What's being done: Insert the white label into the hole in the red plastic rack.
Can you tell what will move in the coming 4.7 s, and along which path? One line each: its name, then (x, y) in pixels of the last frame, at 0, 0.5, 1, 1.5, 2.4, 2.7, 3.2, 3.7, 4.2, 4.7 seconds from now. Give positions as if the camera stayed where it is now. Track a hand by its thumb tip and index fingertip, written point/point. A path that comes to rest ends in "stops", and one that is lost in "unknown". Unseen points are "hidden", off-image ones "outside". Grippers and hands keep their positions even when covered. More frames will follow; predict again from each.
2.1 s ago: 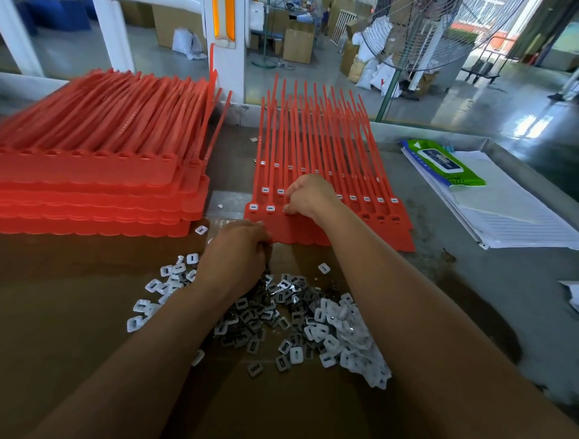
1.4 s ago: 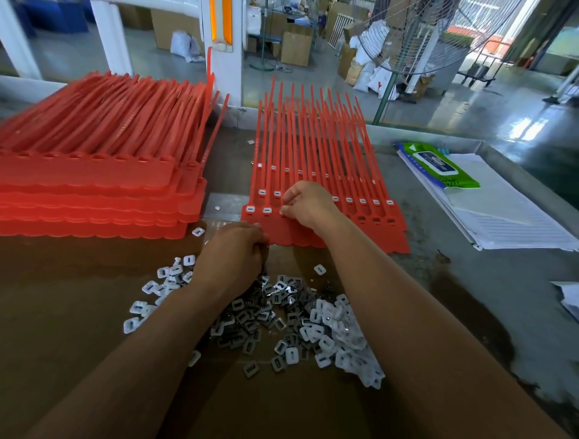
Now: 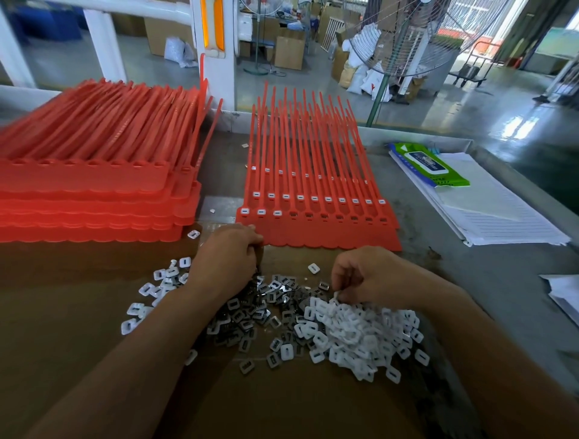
small white label: hidden (336, 289) (328, 240) (295, 210) stops
right hand: (331, 297)/(331, 291) (327, 284)/(322, 289) (320, 239)/(317, 236) (295, 203)/(292, 206) (294, 209)/(291, 209) (292, 210)/(294, 205) (292, 210)/(292, 208) (316, 231)/(314, 229) (349, 312)/(344, 295) (353, 304)/(356, 300)

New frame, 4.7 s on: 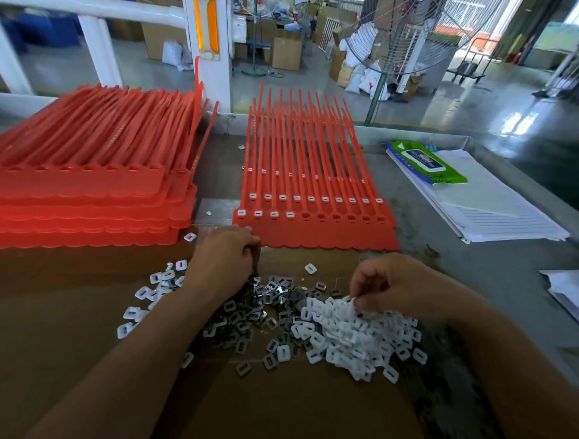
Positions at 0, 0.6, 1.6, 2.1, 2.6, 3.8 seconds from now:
small white label: (356, 307) (350, 273) (305, 215) stops
right hand: (348, 305)/(350, 300) (344, 271)/(343, 272) (304, 212)/(300, 210) (304, 214)/(300, 211) (309, 210)/(306, 203) (356, 299)/(353, 288)

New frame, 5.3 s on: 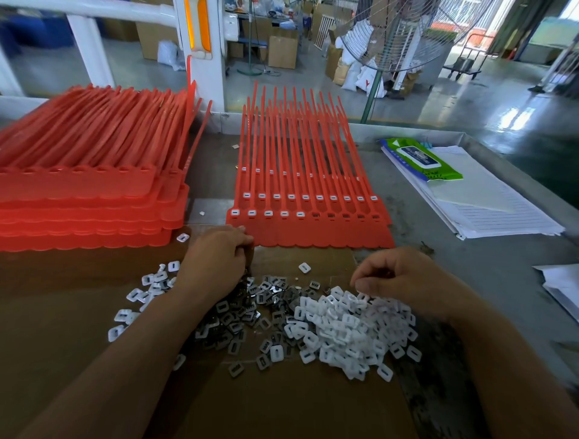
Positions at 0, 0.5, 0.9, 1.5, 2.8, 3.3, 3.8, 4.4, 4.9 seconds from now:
small white label: hidden (343, 223) (315, 211) stops
small white label: hidden hidden hidden hidden hidden hidden (354, 275) (346, 223) (332, 213)
right hand: (349, 284)/(350, 287) (337, 221)/(337, 218) (315, 207)/(311, 206) (313, 213)/(311, 212) (337, 253)/(335, 251) (343, 310)/(340, 294) (345, 269)/(343, 274) (341, 220)/(342, 219) (330, 207)/(326, 209)

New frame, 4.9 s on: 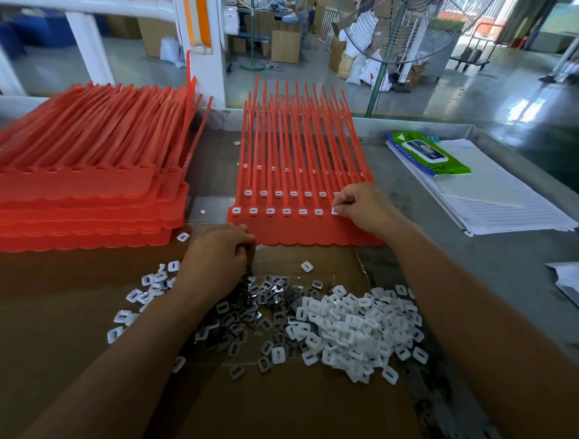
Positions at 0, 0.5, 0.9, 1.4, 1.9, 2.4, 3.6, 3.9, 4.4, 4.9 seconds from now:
small white label: hidden hidden hidden hidden hidden hidden (371, 224) (353, 208) (349, 212) (349, 212)
right hand: (333, 205)/(329, 207) (331, 210)/(329, 209) (329, 211)/(334, 201) (332, 209)/(336, 203) (351, 238)/(350, 237) (355, 313)/(354, 302) (367, 216)/(363, 214) (349, 203)/(350, 202) (347, 208)/(345, 209) (345, 213)/(347, 200)

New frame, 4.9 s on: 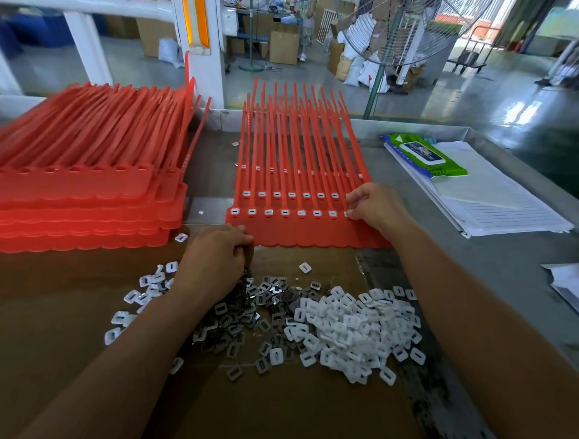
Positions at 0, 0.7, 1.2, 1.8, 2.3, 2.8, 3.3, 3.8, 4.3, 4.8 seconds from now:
small white label: hidden hidden hidden hidden (362, 271) (372, 240) (364, 211) stops
right hand: (343, 214)/(344, 202) (349, 209)/(345, 204) (357, 288)/(357, 282) (349, 295)/(350, 297) (357, 269)/(358, 270) (369, 240)/(367, 236) (362, 208)/(359, 205) (360, 212)/(360, 210) (360, 215)/(357, 203) (360, 212)/(356, 204)

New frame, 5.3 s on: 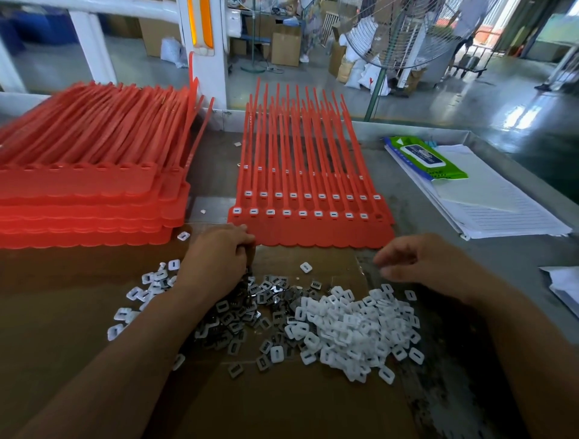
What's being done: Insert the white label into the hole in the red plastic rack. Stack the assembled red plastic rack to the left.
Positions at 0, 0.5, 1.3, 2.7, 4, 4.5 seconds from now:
red plastic rack of seal ties: (310, 198) (310, 198) (310, 198) (310, 198) (310, 191) (322, 143)
small white label: (271, 212) (271, 212) (271, 212) (271, 212) (269, 211) (281, 161)
small white label: (287, 213) (287, 213) (287, 213) (287, 213) (285, 211) (297, 161)
small white label: (303, 214) (303, 214) (303, 214) (303, 214) (302, 210) (313, 161)
small white label: (318, 214) (318, 214) (318, 214) (318, 214) (317, 207) (330, 162)
small white label: (334, 215) (334, 215) (334, 215) (334, 215) (333, 205) (346, 162)
small white label: (349, 215) (349, 215) (349, 215) (349, 215) (350, 200) (364, 163)
small white label: (364, 215) (364, 215) (364, 215) (364, 215) (367, 194) (382, 162)
small white label: hidden (385, 288) (391, 232) (377, 217) (384, 188) (401, 163)
right hand: (375, 275)/(370, 266) (379, 291)/(377, 283) (389, 230)/(387, 226) (373, 217)/(378, 207) (380, 210)/(381, 201) (386, 185)/(388, 173)

